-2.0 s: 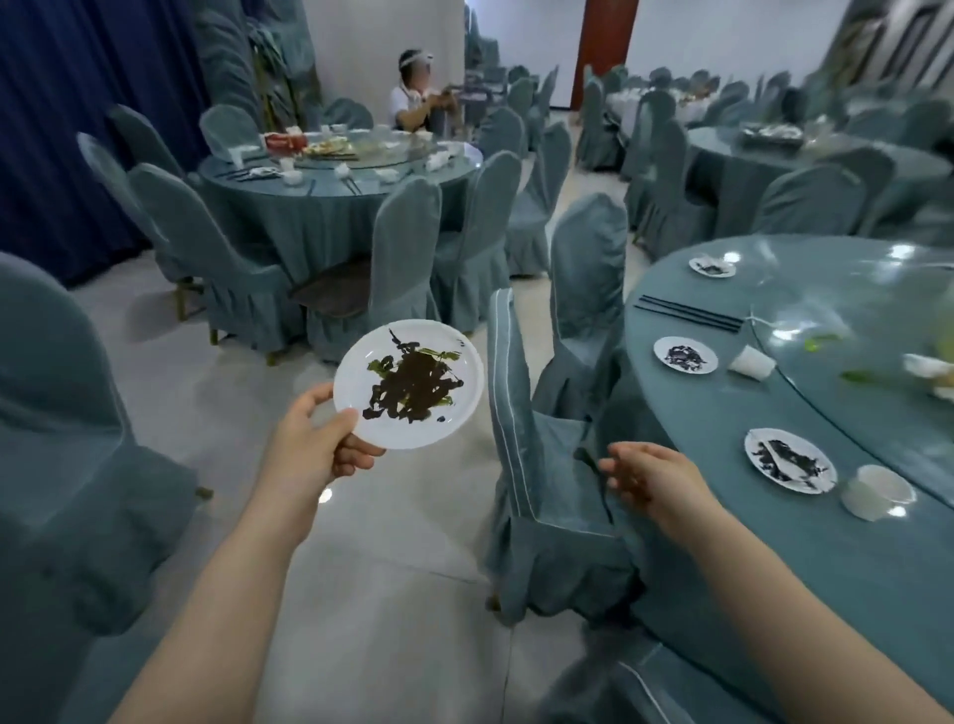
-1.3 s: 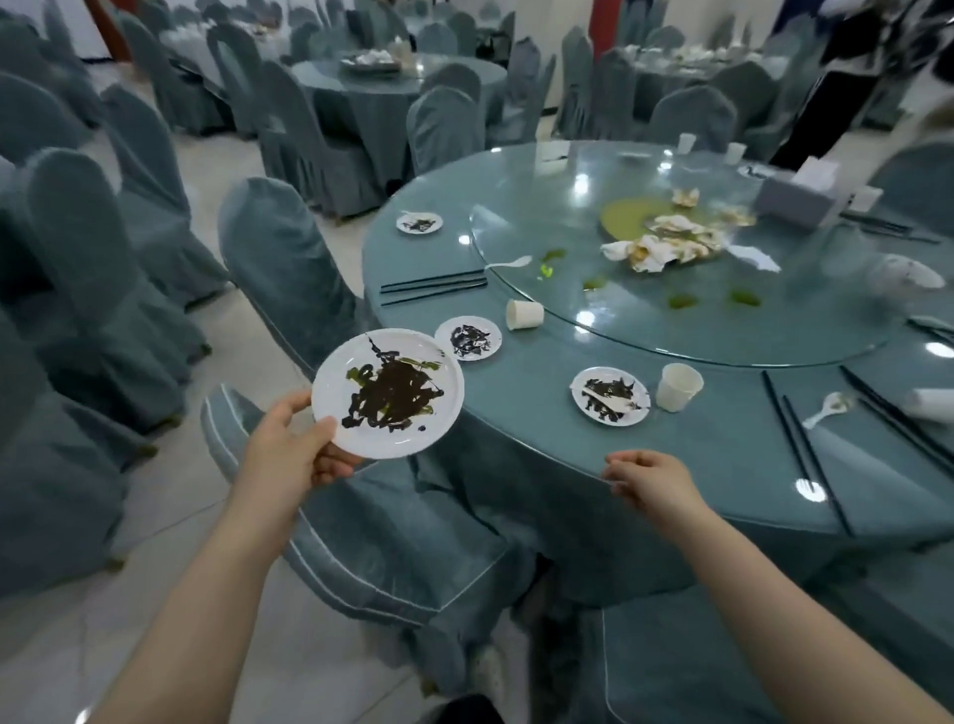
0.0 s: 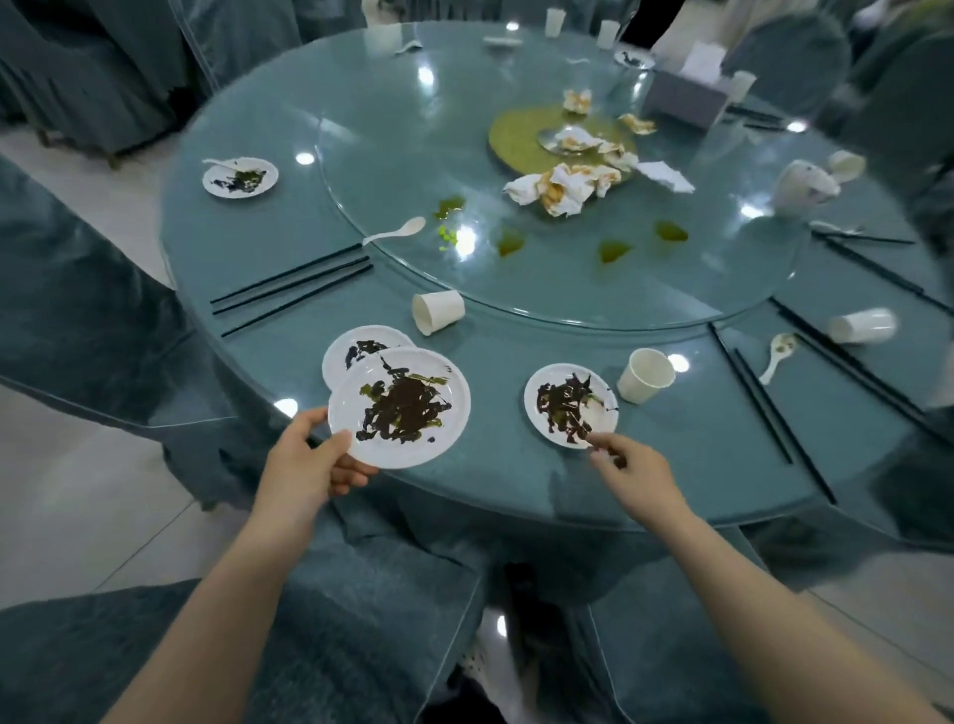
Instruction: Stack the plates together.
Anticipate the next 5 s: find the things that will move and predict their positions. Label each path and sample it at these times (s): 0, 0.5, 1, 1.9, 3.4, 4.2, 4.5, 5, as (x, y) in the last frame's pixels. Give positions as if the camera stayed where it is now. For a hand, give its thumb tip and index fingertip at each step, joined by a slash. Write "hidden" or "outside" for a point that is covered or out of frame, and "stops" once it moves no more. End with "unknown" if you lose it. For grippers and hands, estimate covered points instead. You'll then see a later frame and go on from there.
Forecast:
white plate with thick dark sauce: (400, 408) (388, 420) (376, 420) (283, 498) hidden hidden hidden hidden
white plate with dark streaks: (571, 405) (573, 407) (528, 390) (319, 440) (372, 383) (72, 555) outside outside
white soup spoon with stained tip: (595, 418) (606, 423) (553, 387) (344, 429) (402, 343) (114, 502) outside outside
left hand: (342, 433)/(342, 408) (333, 445)/(331, 420) (324, 448)/(320, 421) (219, 497)/(218, 461) (350, 413)/(330, 389) outside outside outside
right hand: (597, 456)/(582, 443) (609, 443)/(610, 451) (561, 410)/(578, 427) (364, 460)/(382, 487) (410, 361)/(411, 364) (135, 540)/(194, 578) outside outside

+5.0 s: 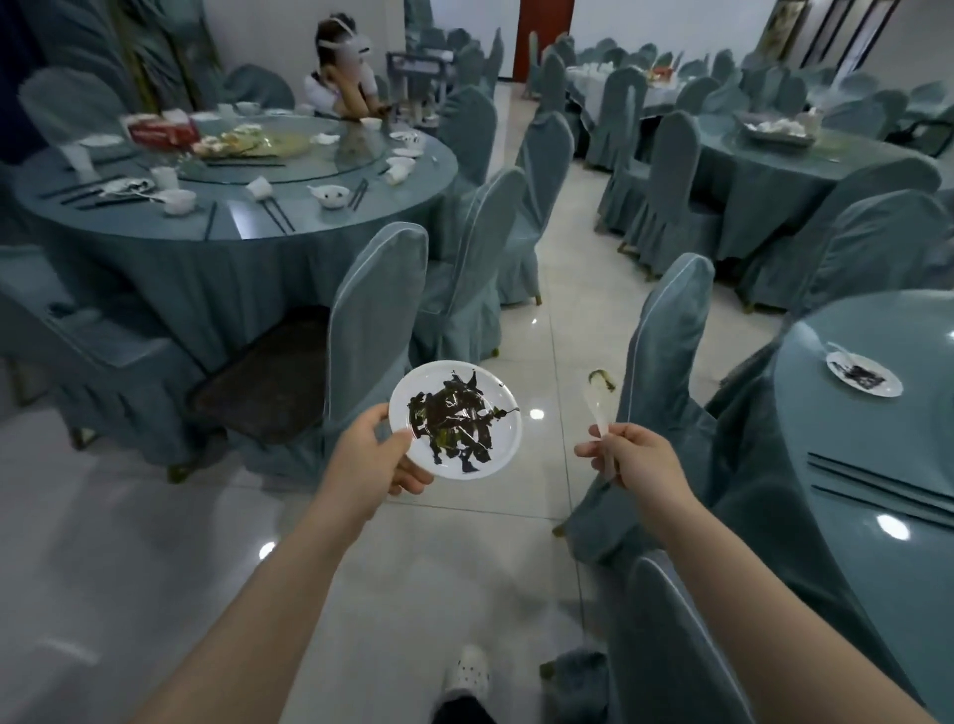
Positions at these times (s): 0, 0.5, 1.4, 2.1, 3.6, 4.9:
white plate with dark streaks: (455, 419) (508, 271) (642, 187) (760, 196) (918, 289) hidden
white plate with black and green scraps: (863, 373) (863, 373) (863, 373) (863, 373) (857, 380) (917, 291)
white soup spoon with stained tip: (601, 406) (612, 290) (727, 225) (806, 261) (858, 377) (932, 293)
left hand: (405, 434)/(408, 408) (476, 275)/(482, 265) (617, 186)/(625, 180) (739, 190)/(750, 190) (911, 275)/(921, 282) (909, 269)/(925, 273)
right hand: (605, 440)/(590, 430) (609, 310)/(604, 307) (715, 239)/(711, 233) (786, 267)/(793, 267) (832, 365)/(833, 378) (904, 295)/(918, 289)

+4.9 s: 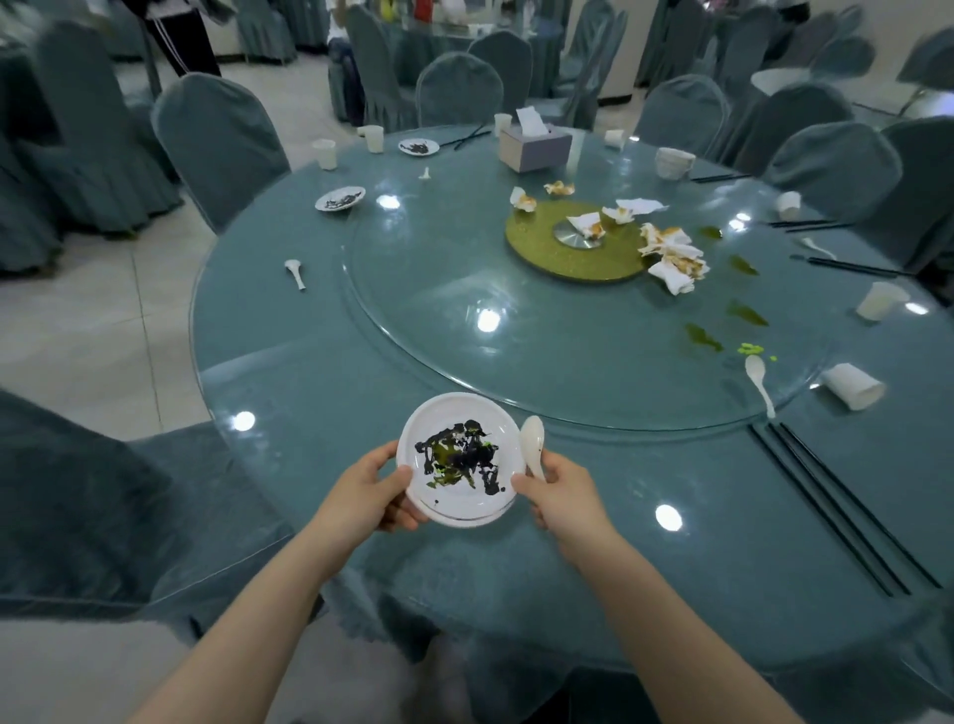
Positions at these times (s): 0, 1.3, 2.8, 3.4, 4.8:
white plate with black and green scraps: (462, 457) outside outside (64, 126) (324, 186)
white soup spoon with stained tip: (534, 445) outside outside (97, 127) (335, 190)
left hand: (410, 467)/(415, 443) outside outside (26, 114)/(36, 105) (306, 179)/(322, 177)
right hand: (517, 481)/(511, 462) outside outside (86, 135)/(88, 143) (324, 197)/(317, 193)

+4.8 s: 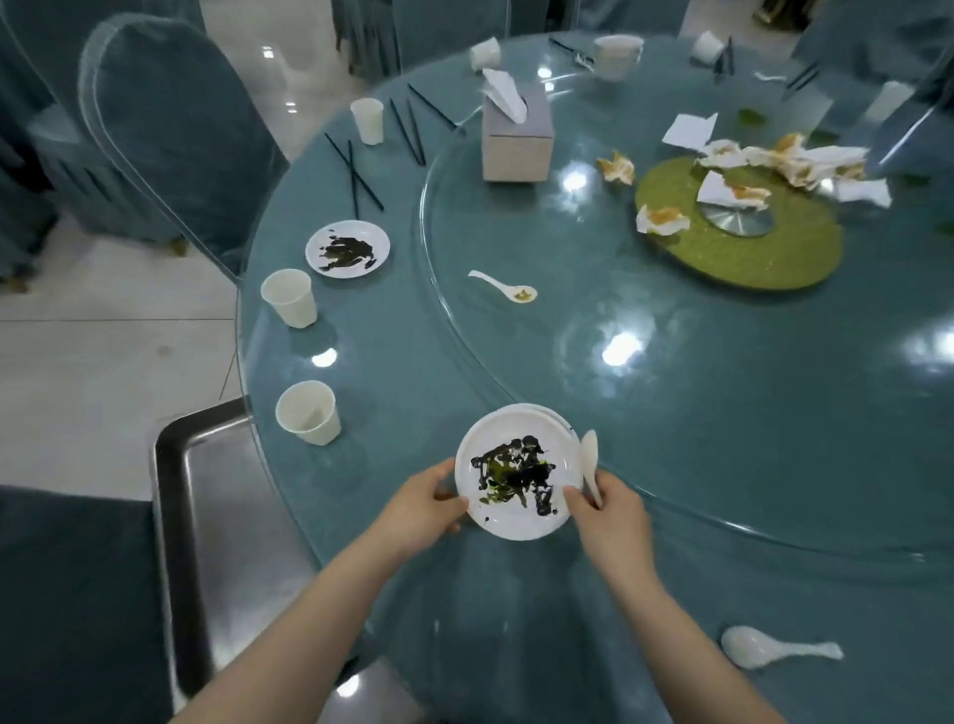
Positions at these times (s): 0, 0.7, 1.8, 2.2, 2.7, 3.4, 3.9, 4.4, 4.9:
white plate with black and green scraps: (519, 472) (499, 472) outside outside outside outside outside (65, 110) (313, 221)
white soup spoon with stained tip: (590, 461) (567, 461) outside outside outside outside outside (60, 114) (306, 239)
left hand: (462, 501)/(482, 462) (442, 493)/(454, 457) unknown
right hand: (568, 490)/(572, 501) (549, 487)/(551, 471) outside outside outside outside outside (51, 134)/(57, 130) (287, 239)/(309, 244)

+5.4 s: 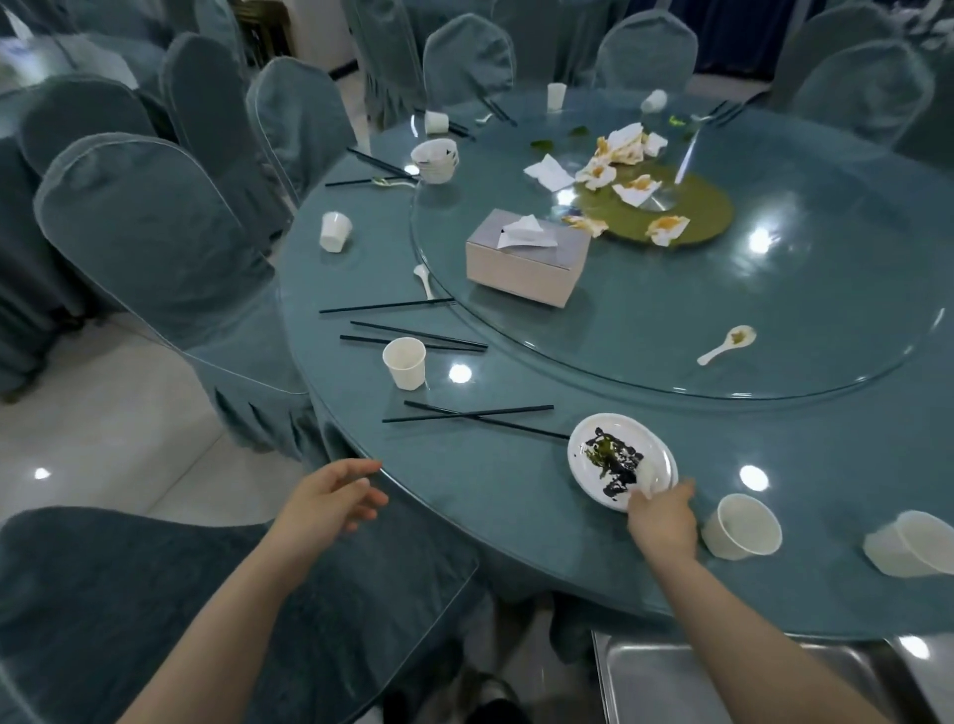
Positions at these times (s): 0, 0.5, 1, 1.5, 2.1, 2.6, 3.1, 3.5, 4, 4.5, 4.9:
white plate with black and green scraps: (620, 461) (573, 471) (544, 454) (476, 450) (476, 390) (476, 335) (470, 310) (488, 290) (522, 301) (549, 320) (578, 336)
white soup spoon with stained tip: (650, 476) (613, 477) (602, 448) (542, 435) (572, 370) (560, 342) (591, 352) (663, 357) (668, 372) (639, 368) (674, 372)
left hand: (361, 477)/(382, 466) (379, 482)/(397, 471) (419, 461)/(433, 449) (427, 446)/(430, 454) (437, 384)/(447, 374) (446, 334)/(453, 327) (440, 305)/(447, 298) (461, 284)/(465, 279) (501, 298)/(502, 290) (532, 316)/(530, 308) (568, 332)/(561, 343)
right hand: (639, 496)/(676, 494) (606, 495)/(613, 495) (590, 481)/(593, 470) (523, 471)/(528, 454) (562, 395)/(551, 395) (575, 352)/(571, 344) (604, 361)/(598, 353) (672, 366)/(667, 376) (696, 386)/(676, 374) (672, 377)/(651, 373) (708, 385)/(681, 373)

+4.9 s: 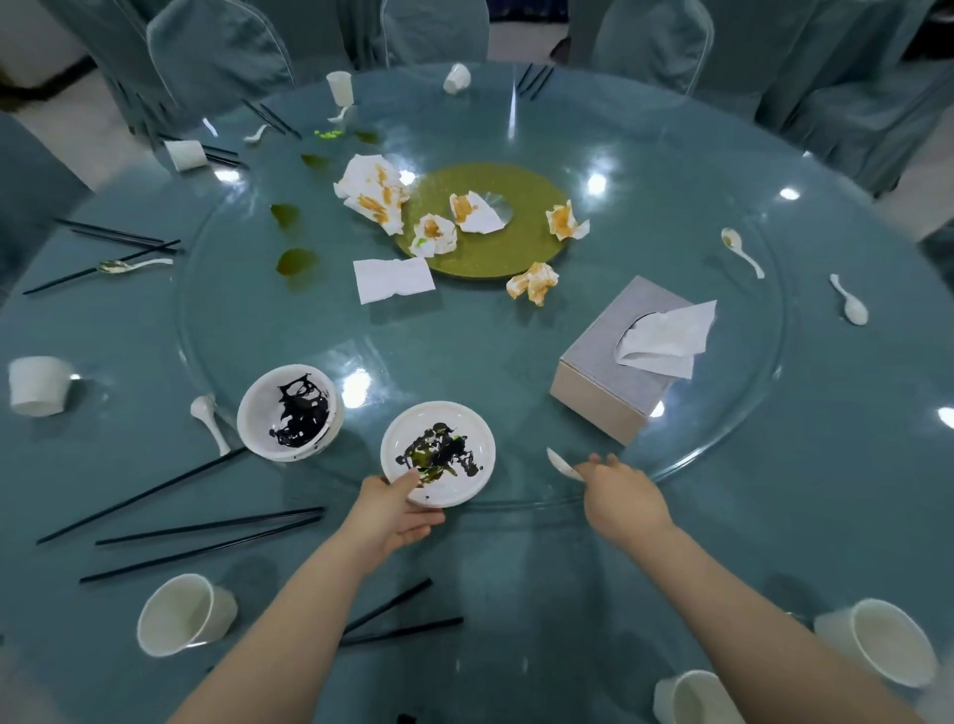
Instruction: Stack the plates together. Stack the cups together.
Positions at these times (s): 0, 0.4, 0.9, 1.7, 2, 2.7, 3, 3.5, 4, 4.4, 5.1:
white plate with black and green scraps: (437, 454) (489, 460) (489, 460) (489, 460) (489, 460) (489, 460) (489, 460) (489, 460) (489, 460) (489, 460) hidden
white soup spoon with stained tip: (563, 466) (572, 475) (486, 570) (503, 576) (503, 576) (503, 576) (503, 576) (503, 576) (503, 576) (503, 576) hidden
white paper cup: (186, 615) (186, 615) (186, 615) (218, 594) (321, 597) (540, 623) (589, 609) (482, 670) outside hidden hidden
white paper cup: (693, 700) (693, 700) (693, 700) (693, 700) (693, 700) (937, 673) (883, 628) (773, 621) outside hidden hidden
white paper cup: (875, 642) (875, 642) (875, 642) (875, 642) (875, 642) (875, 642) (875, 642) (745, 653) outside hidden hidden
left hand: (419, 473)/(417, 481) (367, 531)/(378, 520) (174, 638)/(182, 607) (260, 599)/(200, 580) (355, 616)/(308, 568) (563, 677)/(543, 588) (607, 655)/(587, 572) (502, 704)/(466, 638) outside unknown
right hand: (605, 484)/(572, 464) (618, 511)/(559, 453) (519, 585)/(500, 570) (583, 642)/(577, 598) outside/(682, 624) (890, 673)/outside (846, 641)/(899, 589) (737, 647)/(769, 563) outside unknown

